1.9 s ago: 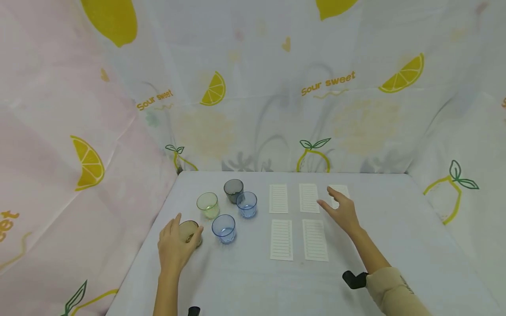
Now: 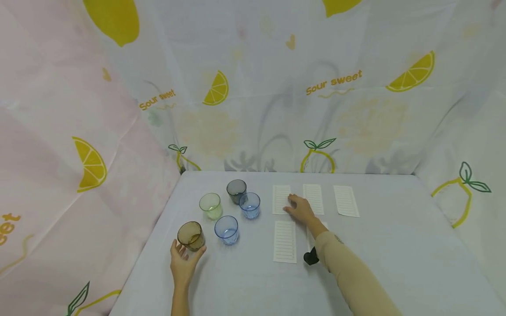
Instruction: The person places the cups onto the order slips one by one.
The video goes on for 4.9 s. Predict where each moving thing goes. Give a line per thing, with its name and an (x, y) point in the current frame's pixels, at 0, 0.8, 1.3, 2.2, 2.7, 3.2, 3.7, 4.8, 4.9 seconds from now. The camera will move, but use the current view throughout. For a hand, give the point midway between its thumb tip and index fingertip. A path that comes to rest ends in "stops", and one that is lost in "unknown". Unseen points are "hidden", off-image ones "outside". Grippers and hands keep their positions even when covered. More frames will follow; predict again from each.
left hand: (184, 244) (184, 245) (184, 245) (185, 244) (186, 244) (185, 243) (185, 242) (181, 233) (180, 230)

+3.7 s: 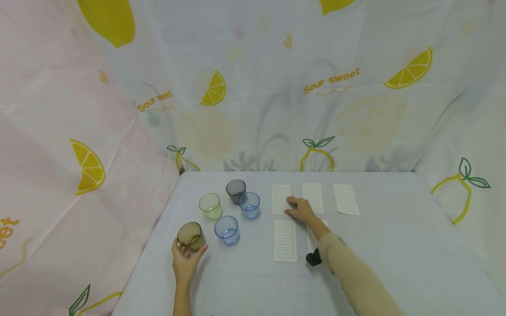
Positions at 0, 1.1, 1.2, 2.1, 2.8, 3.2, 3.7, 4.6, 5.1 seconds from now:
amber glass cup: (191, 236) (186, 230) (186, 228) (211, 194) (240, 178) (252, 176) (266, 178) (277, 185) (279, 186)
left hand: (185, 243) (180, 234) (180, 231) (204, 196) (232, 178) (244, 176) (258, 178) (272, 184) (273, 185)

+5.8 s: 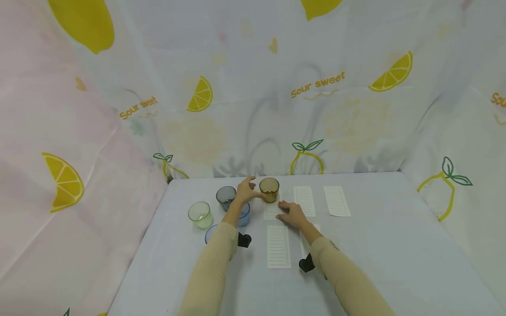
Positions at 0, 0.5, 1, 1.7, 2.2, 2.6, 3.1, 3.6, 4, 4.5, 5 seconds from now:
blue glass cup: (244, 213) (244, 213) (244, 213) (244, 213) (244, 213) (241, 213) (242, 212) (245, 206) (249, 199) (262, 191) (277, 187)
left hand: (255, 186) (233, 197) (230, 206) (234, 210) (233, 210) (234, 211) (235, 209) (238, 204) (240, 196) (252, 189) (268, 185)
right hand: (273, 210) (273, 211) (280, 207) (306, 211) (305, 209) (304, 212) stops

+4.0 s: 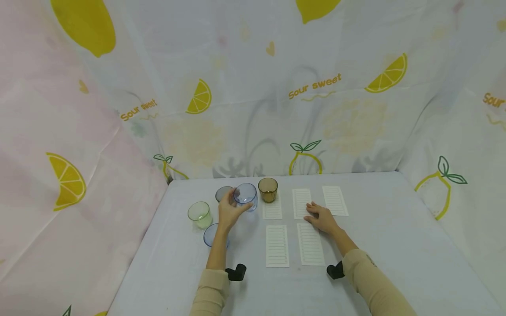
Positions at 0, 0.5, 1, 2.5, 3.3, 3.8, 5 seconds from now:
blue glass cup: (246, 197) (258, 189) (273, 186) (298, 183) (301, 190) stops
left hand: (239, 196) (250, 188) (267, 184) (292, 180) (296, 187) (296, 189) (292, 193)

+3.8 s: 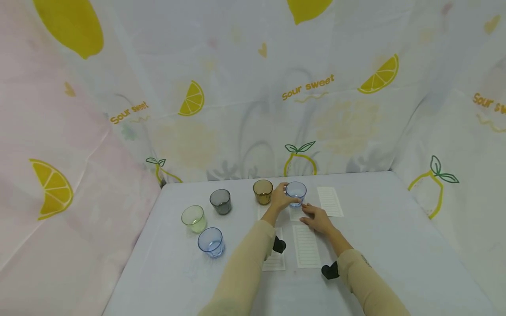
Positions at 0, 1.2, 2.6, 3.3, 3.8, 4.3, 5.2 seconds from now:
white paper order slip: (330, 202) (330, 202) (330, 202) (328, 202) (326, 204) (327, 211) (328, 212)
left hand: (291, 191) (287, 194) (253, 200) (202, 211) (189, 226) (185, 227) (184, 218)
right hand: (298, 213) (298, 213) (317, 208) (333, 205) (329, 210) (330, 218) (328, 220)

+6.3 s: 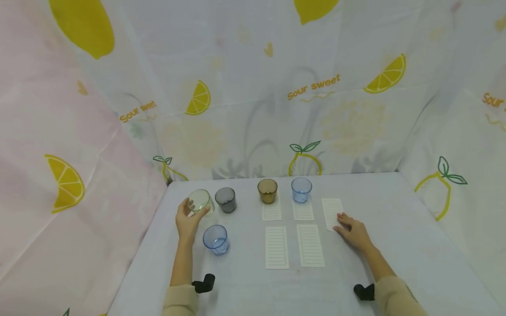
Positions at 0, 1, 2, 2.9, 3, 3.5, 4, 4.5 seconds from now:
green glass cup: (201, 203) (244, 191) (279, 187) (294, 194) (297, 193) (314, 194) (323, 192) (328, 193)
left hand: (192, 203) (236, 190) (273, 186) (287, 192) (291, 192) (308, 192) (317, 190) (323, 191)

